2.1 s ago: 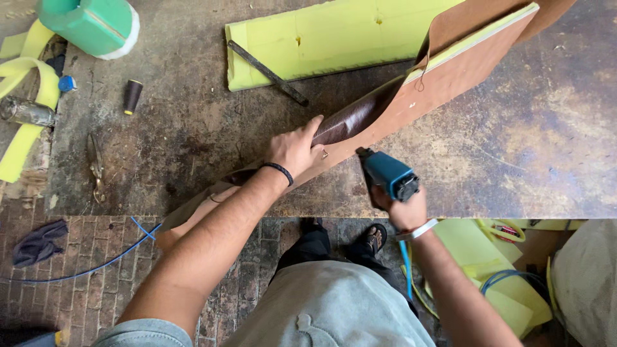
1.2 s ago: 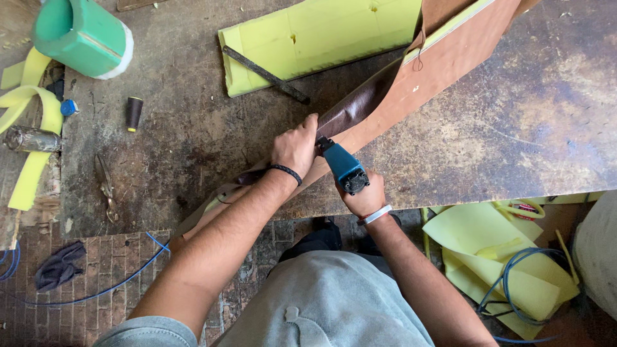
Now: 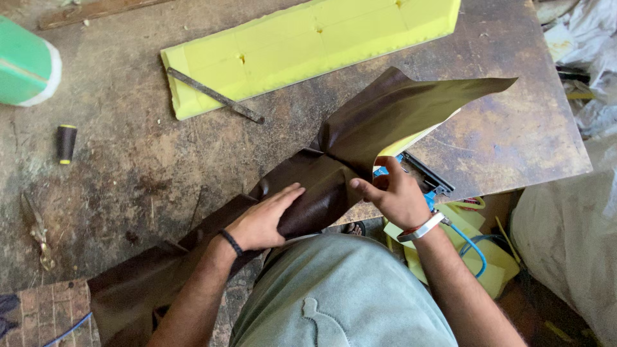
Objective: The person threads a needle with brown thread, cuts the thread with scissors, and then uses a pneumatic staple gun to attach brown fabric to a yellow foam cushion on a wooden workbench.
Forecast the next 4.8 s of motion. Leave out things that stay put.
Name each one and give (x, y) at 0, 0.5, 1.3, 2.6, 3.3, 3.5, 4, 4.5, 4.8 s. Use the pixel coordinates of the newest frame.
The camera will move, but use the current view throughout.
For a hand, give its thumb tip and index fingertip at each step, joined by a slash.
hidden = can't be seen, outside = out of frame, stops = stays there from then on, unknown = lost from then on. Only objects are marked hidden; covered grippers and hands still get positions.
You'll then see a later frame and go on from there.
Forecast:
brown leather-covered foam board: (294, 198) (325, 183) (323, 176) (271, 173) (276, 170) (276, 170) (292, 187) (307, 194) (333, 150)
blue pneumatic staple gun: (416, 176) (416, 176) (416, 176) (394, 170) (351, 158) (349, 159) (402, 170) (427, 189) (423, 186)
left hand: (284, 236)/(302, 187) (359, 186)/(369, 171) (336, 212)/(347, 155) (323, 139)/(316, 110) (306, 129)/(307, 123) (309, 131)/(308, 122) (311, 207)/(319, 164) (341, 221)/(349, 181) (389, 156)/(397, 116)
right hand: (361, 185)/(376, 170) (375, 199)/(376, 193) (369, 203)/(372, 225) (385, 191)/(402, 167) (339, 176)/(344, 173) (338, 176)/(345, 175) (389, 183)/(409, 163) (402, 199)/(403, 190) (360, 207)/(358, 182)

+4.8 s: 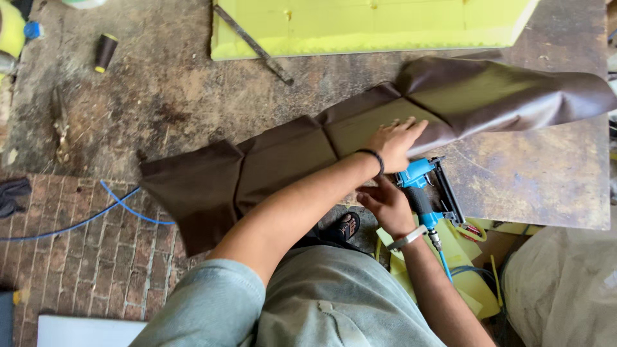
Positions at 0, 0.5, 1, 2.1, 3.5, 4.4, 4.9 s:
brown leather-covered foam board: (352, 135) (389, 103) (358, 120) (339, 123) (326, 139) (342, 141) (363, 115)
left hand: (405, 156)/(425, 119) (230, 151)/(239, 147) (252, 160)/(260, 150) (259, 161)/(264, 161) (233, 183)/(261, 143) (263, 168)/(281, 133) (252, 144)/(264, 113)
right hand: (361, 196)/(367, 172) (365, 132)/(375, 113) (346, 143)/(357, 124) (278, 179)/(274, 183) (260, 171)/(249, 194) (276, 177)/(273, 183) (318, 165)/(333, 159)

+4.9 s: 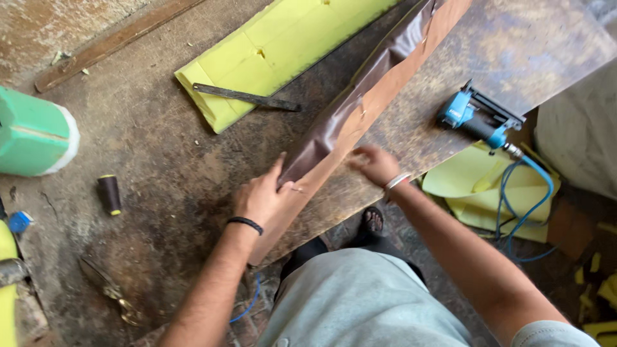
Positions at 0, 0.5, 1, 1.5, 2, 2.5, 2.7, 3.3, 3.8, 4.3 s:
brown leather-covered foam board: (371, 96) (376, 75) (367, 90) (369, 93) (369, 90) (378, 90) (392, 91) (382, 88) (401, 61) (298, 33)
blue pneumatic staple gun: (479, 116) (444, 117) (323, 203) (321, 199) (387, 147) (421, 126) (438, 134) stops
left hand: (291, 184)/(282, 152) (287, 185)/(272, 152) (267, 182)/(269, 158) (271, 176)/(272, 151) (295, 188)/(271, 153) (295, 202)/(280, 182) (305, 212)/(293, 189) (229, 249)/(232, 240) (241, 220)/(225, 210) (238, 158)/(253, 134)
right hand: (350, 165)/(356, 153) (430, 132)/(453, 102) (323, 214)/(331, 210) (321, 212)/(329, 206) (379, 162)/(391, 148) (417, 113)/(412, 98) (389, 118)/(371, 97) (397, 82)/(382, 76) (433, 59)/(415, 41) (403, 74)/(414, 19)

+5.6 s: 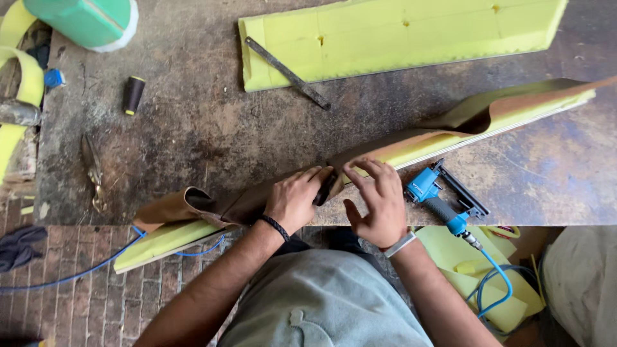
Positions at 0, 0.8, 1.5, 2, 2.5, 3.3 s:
left hand: (308, 195)/(328, 163) (317, 213)/(334, 170) (344, 175)/(358, 165) (348, 176)/(355, 169) (350, 178)/(356, 172) (343, 175)/(350, 173)
right hand: (351, 204)/(351, 172) (376, 211)/(372, 215) (374, 191)/(370, 195) (367, 195)/(375, 196) (378, 192)/(370, 198) (361, 186)/(362, 211)

